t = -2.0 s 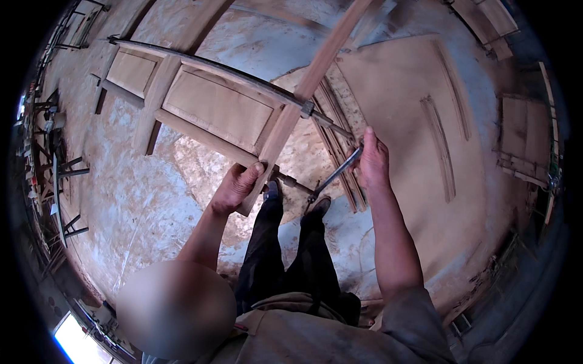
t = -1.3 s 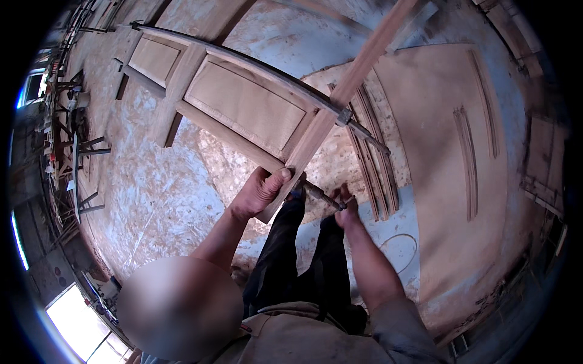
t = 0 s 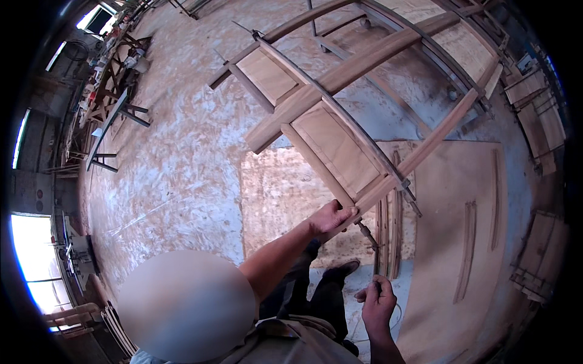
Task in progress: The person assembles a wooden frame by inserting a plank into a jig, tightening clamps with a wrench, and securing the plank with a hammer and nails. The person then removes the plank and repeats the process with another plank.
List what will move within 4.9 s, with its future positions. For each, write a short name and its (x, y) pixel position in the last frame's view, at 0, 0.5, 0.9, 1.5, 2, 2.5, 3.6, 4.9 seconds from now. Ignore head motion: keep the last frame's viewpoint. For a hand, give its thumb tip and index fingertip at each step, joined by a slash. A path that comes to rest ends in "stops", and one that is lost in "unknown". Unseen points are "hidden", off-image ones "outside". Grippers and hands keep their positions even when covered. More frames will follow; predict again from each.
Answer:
metal ring wrench: (377, 269) (401, 244) (397, 234) (393, 235) (382, 265) (366, 233) (378, 249) (433, 241)
left hand: (355, 209)/(351, 210) (348, 209)/(347, 208) (348, 209)/(346, 211) (353, 210)/(350, 209) (347, 209)/(345, 208) (332, 232)/(322, 220) (248, 85)/(251, 91) (372, 221)/(373, 212)
right hand: (369, 285)/(371, 277) (422, 227)/(420, 235) (425, 206)/(418, 217) (417, 206)/(410, 219) (413, 220)/(405, 230) (379, 187)/(375, 192) (399, 206)/(395, 211) (443, 255)/(437, 250)

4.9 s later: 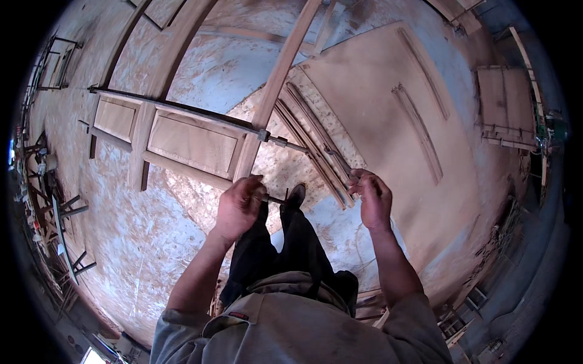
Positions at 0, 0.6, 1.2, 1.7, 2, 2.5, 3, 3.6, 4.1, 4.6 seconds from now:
metal ring wrench: (345, 167) (315, 186) (304, 169) (300, 182) (299, 182) (318, 155) (314, 136) (316, 140) (335, 155) (334, 125)
left hand: (258, 189)/(256, 179) (322, 179)/(324, 185) (272, 151)/(279, 136) (276, 149)/(274, 147) (280, 149)/(276, 147) (281, 149)/(277, 147) (278, 153)/(274, 152) (275, 148)/(274, 146) (315, 164)/(312, 156) (319, 115)/(313, 110)
right hand: (365, 177)/(357, 174) (315, 224)/(314, 211) (309, 184)/(309, 189) (278, 220)/(286, 213) (277, 218)/(286, 215) (314, 141)/(315, 138) (315, 94)/(316, 96) (321, 99)/(321, 105) (355, 107)/(344, 115) (348, 127)/(345, 121)

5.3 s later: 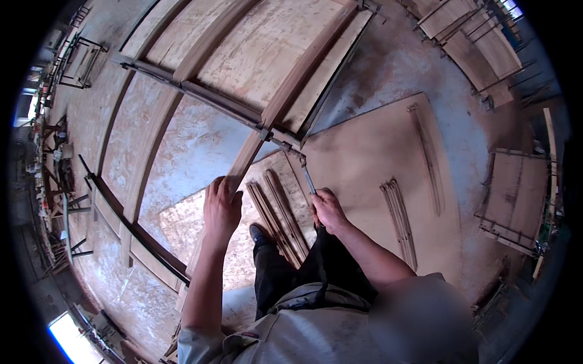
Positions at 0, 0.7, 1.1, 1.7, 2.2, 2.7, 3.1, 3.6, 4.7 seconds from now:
metal ring wrench: (310, 183) (304, 184) (302, 184) (322, 144) (332, 144) (339, 148) (367, 200) (383, 150) (397, 131)
left hand: (238, 195)/(228, 178) (251, 173)/(241, 153) (259, 160)/(248, 153) (263, 162)/(250, 160) (263, 164)/(252, 162) (267, 161)/(254, 160) (233, 119)/(235, 125) (205, 100)/(221, 116) (216, 92)/(221, 102)
right hand: (311, 195)/(310, 202) (302, 197)/(298, 199) (285, 213)/(292, 207) (328, 120)/(332, 138) (336, 104)/(342, 112) (354, 113)/(356, 125) (390, 142)/(389, 161) (376, 111)/(382, 119) (380, 96)/(391, 106)

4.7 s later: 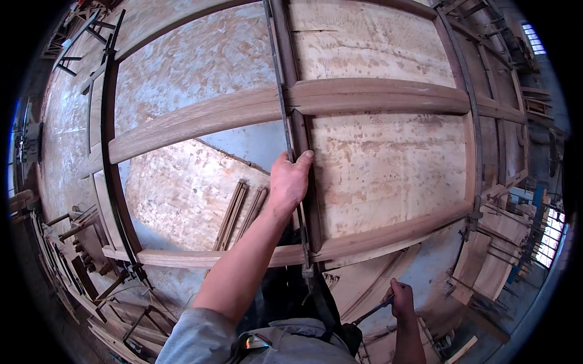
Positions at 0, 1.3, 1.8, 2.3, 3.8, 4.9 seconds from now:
metal ring wrench: (373, 310) (436, 284) (455, 265) (441, 273) (470, 255) (474, 224)
left hand: (309, 154)/(301, 159) (288, 143)/(255, 125) (422, 218)/(425, 204) (426, 219)/(421, 207) (422, 220)/(420, 207) (493, 178)/(487, 169)
right hand: (394, 280)/(390, 293) (435, 285)/(433, 283) (460, 277)/(454, 273) (456, 280)/(449, 280) (468, 254)/(466, 255) (472, 229)/(469, 229)

